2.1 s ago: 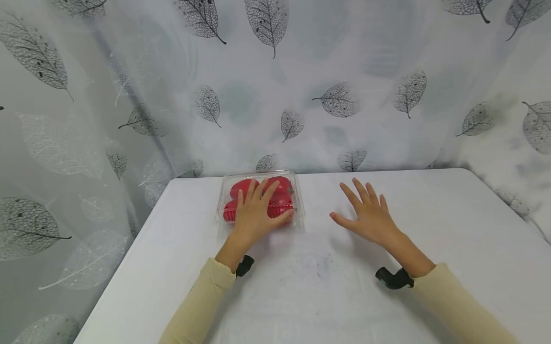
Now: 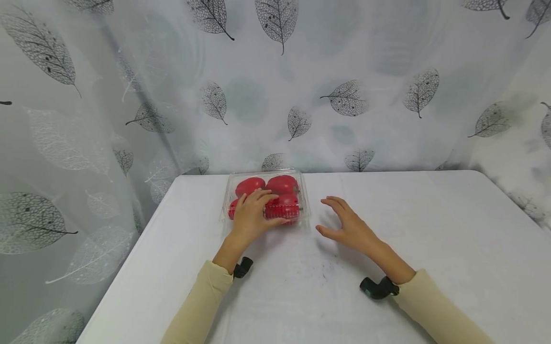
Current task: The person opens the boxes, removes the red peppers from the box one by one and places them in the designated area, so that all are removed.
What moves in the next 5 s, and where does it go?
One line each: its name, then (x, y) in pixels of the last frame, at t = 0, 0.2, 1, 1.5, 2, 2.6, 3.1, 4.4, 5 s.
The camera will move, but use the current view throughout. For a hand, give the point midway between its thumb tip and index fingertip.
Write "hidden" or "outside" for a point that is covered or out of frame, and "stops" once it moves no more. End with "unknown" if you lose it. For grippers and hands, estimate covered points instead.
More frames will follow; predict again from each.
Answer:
left hand: (283, 209) (283, 209) (282, 207) (282, 207) (282, 207) (278, 207) (273, 207) (260, 207) (259, 207)
right hand: (322, 215) (320, 216) (313, 217) (311, 214) stops

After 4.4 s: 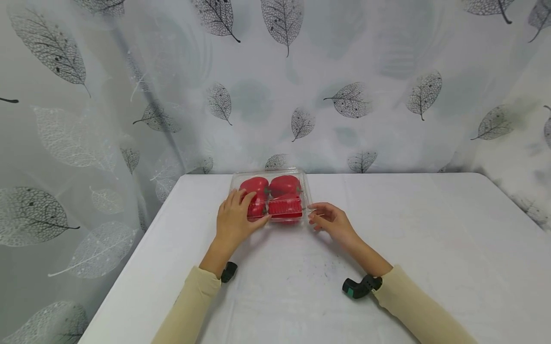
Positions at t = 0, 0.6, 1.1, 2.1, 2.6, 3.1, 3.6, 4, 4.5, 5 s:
left hand: (264, 206) (263, 206) (261, 207) (257, 208) (255, 208) stops

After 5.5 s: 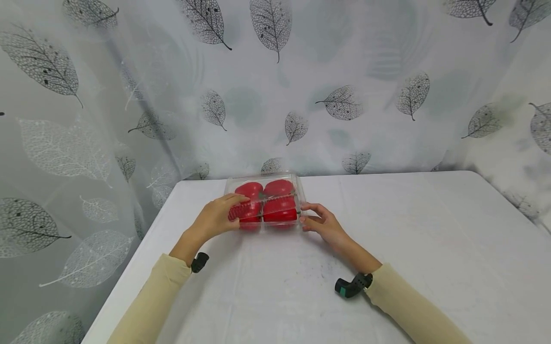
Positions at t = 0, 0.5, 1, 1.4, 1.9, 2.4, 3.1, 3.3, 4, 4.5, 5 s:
left hand: (246, 210) (245, 212) (244, 210) (244, 209) (243, 208) (242, 209) (237, 202) (236, 202) (235, 197) (233, 189) (229, 182)

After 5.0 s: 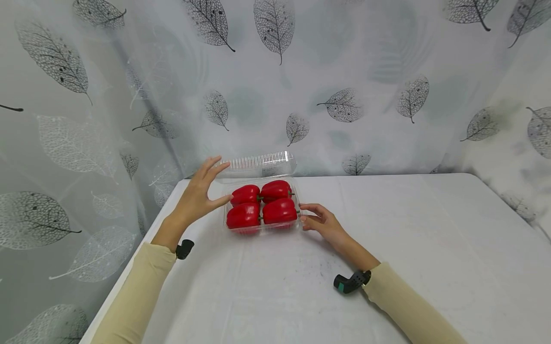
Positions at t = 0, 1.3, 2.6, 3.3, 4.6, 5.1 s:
left hand: (231, 181) (229, 187) (244, 203) (249, 214) stops

